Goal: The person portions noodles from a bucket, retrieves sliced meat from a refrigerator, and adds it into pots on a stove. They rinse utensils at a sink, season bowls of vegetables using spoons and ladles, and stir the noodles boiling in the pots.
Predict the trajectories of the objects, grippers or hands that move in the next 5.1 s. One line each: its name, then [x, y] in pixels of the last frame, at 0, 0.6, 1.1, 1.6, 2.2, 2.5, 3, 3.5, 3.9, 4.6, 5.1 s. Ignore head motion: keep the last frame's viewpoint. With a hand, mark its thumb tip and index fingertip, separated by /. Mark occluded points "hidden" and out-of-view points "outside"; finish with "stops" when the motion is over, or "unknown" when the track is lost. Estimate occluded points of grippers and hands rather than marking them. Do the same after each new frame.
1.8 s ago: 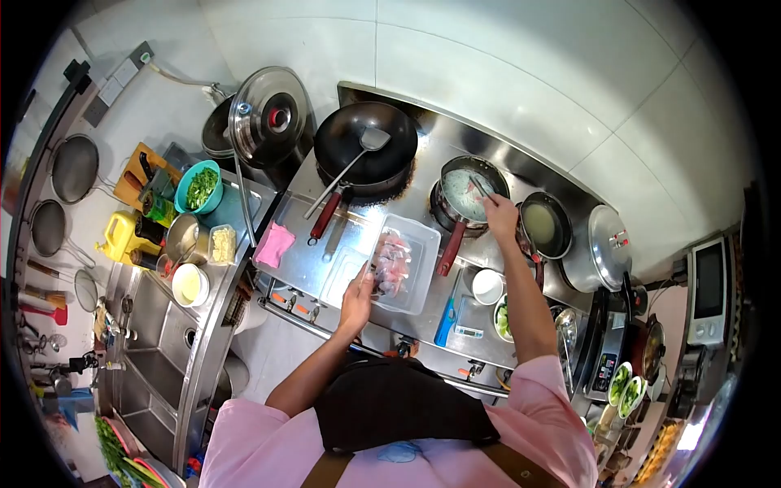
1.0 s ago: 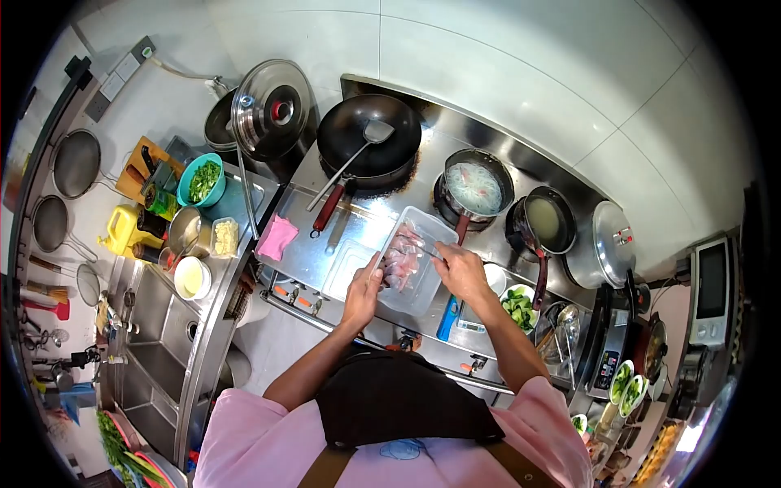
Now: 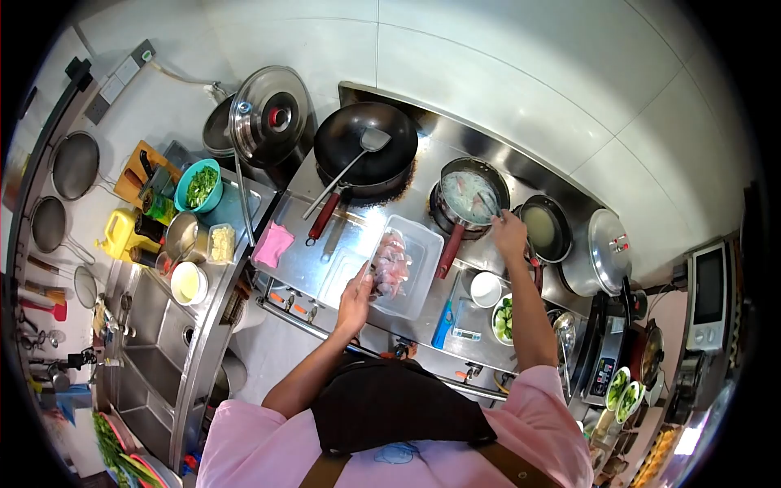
metal tongs: [491, 206] [431, 250] [436, 248] [492, 211] [430, 258] [424, 262] [477, 225] [486, 181] [422, 274] [404, 283] [495, 210]
right hand: [494, 218]/[503, 211] [445, 266]/[448, 253] [449, 258]/[449, 247] [502, 219]/[507, 220] [444, 274]/[447, 259] [441, 275]/[441, 262] [489, 236]/[486, 232] [491, 194]/[498, 190] [442, 290]/[442, 273] [435, 296]/[430, 283] [505, 224]/[508, 219]

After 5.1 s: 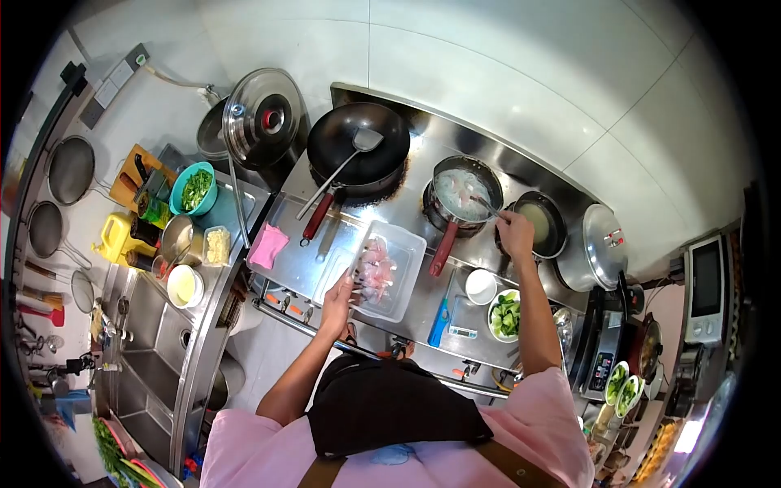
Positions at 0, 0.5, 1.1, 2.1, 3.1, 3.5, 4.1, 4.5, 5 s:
clear plastic meat container: [387, 271] [386, 282] [401, 300] [392, 301] [395, 327] [395, 392] outside outside outside
clear plastic container lid: [337, 273] [337, 273] [337, 273] [383, 292] [416, 332] [414, 416] outside outside outside
metal tongs: [488, 206] [500, 210] [412, 303] hidden hidden hidden hidden hidden hidden
steel refrigerator door: hidden hidden hidden hidden hidden [510, 440] [510, 440] [497, 450] [469, 438]
left hand: [348, 278]/[354, 272] [351, 291]/[353, 284] [369, 310]/[365, 307] [365, 315]/[359, 313] [378, 325]/[367, 325] [380, 392]/[371, 392] [461, 480]/[462, 471] outside [446, 478]/[445, 476]
right hand: [498, 220]/[501, 215] [505, 228]/[513, 224] [412, 313]/[421, 310] [394, 316]/[405, 311] [405, 338]/[413, 334] [405, 414]/[407, 400] outside outside outside

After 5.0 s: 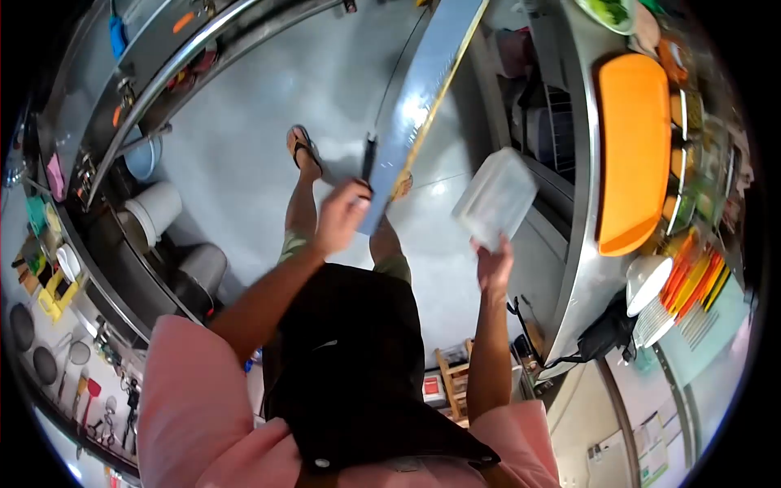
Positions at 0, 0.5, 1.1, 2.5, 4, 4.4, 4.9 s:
clear plastic meat container: [497, 200] [555, 138] [565, 148] [565, 124] [557, 126] [550, 125] [575, 121]
clear plastic container lid: [493, 195] [553, 132] [561, 141] [560, 117] [555, 120] [549, 119] [572, 115]
steel refrigerator door: [417, 98] [383, 93] [411, 112] [368, 107] [336, 96] stops
left hand: [370, 202]/[368, 198] [304, 174]/[307, 166] [355, 194]/[354, 186] [301, 166]/[300, 162] [561, 133]/[531, 111] [556, 141]/[519, 117] [562, 145]/[562, 134]
right hand: [504, 241]/[497, 229] [554, 155]/[550, 150] [563, 165]/[565, 159] [567, 132]/[554, 125] [611, 158]/[605, 148] [609, 167]/[605, 158] [597, 169]/[592, 163]

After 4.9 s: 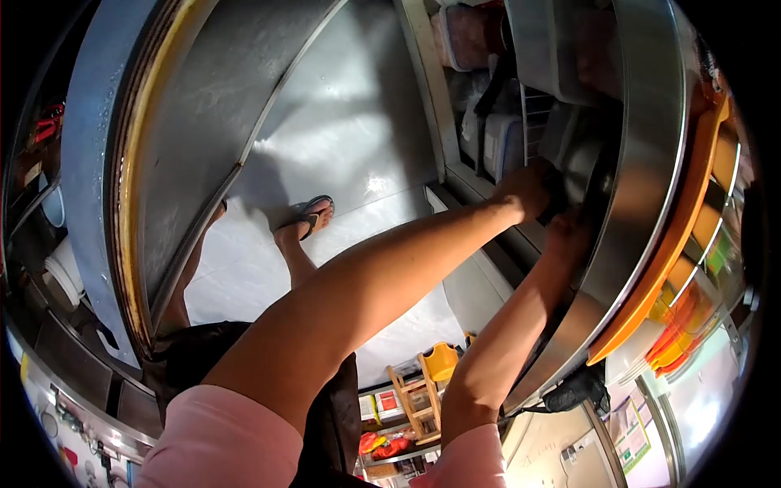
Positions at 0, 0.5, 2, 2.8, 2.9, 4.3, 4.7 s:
left hand: [548, 187]/[548, 166] [243, 429]/[251, 415] unknown
right hand: [588, 213]/[584, 204] [549, 247]/[538, 239] unknown

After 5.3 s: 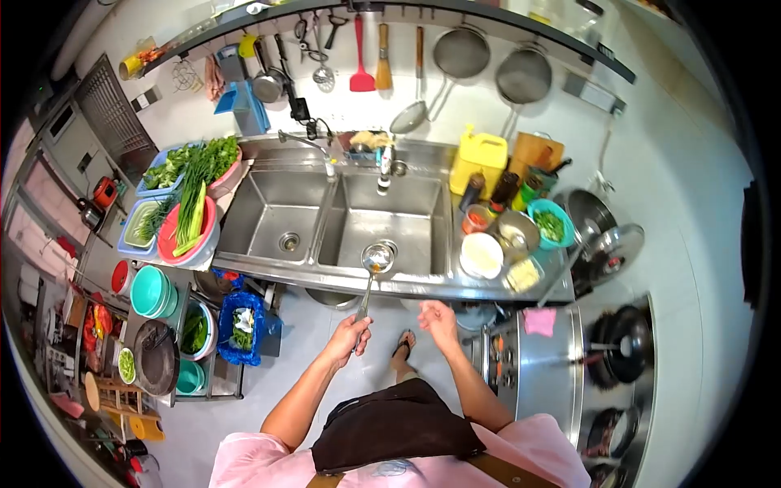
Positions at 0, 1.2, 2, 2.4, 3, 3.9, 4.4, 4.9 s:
steel ladle: [369, 290] [372, 225] [370, 226] [365, 223] [361, 211] [444, 317] outside hidden
left hand: [369, 320]/[371, 324] [374, 239]/[374, 241] [365, 244]/[361, 244] [355, 253]/[352, 247] [347, 252]/[344, 241] [430, 360]/[421, 364] outside outside
right hand: [424, 306]/[420, 307] [388, 164]/[389, 162] [390, 167]/[391, 163] [382, 166]/[395, 147] [455, 239]/[462, 225] [420, 475]/[434, 469] outside unknown

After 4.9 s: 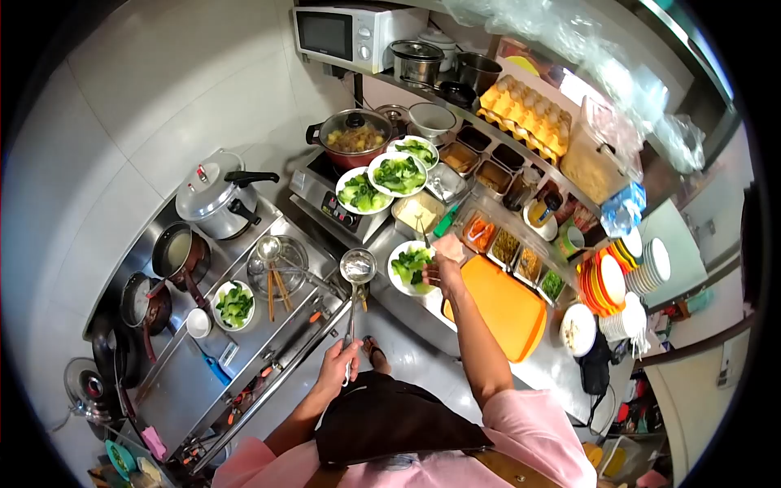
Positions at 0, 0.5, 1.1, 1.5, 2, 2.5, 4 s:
steel ladle: [353, 307] [373, 252] [397, 227] [413, 212] [410, 218] [425, 211] [454, 183]
small spoon for white seasoning: hidden [440, 190] [440, 190] [440, 190] [440, 190] [454, 179] hidden
left hand: [355, 345]/[361, 347] [368, 282]/[376, 279] [397, 246]/[403, 248] [414, 226]/[420, 230] [412, 232]/[419, 233] [426, 229]/[431, 231] [460, 192]/[464, 196]
right hand: [437, 253]/[429, 259] [433, 232]/[434, 234] [461, 234]/[456, 235] [466, 232]/[462, 230] [446, 218]/[450, 216] [464, 172]/[465, 173] [494, 175]/[491, 176]

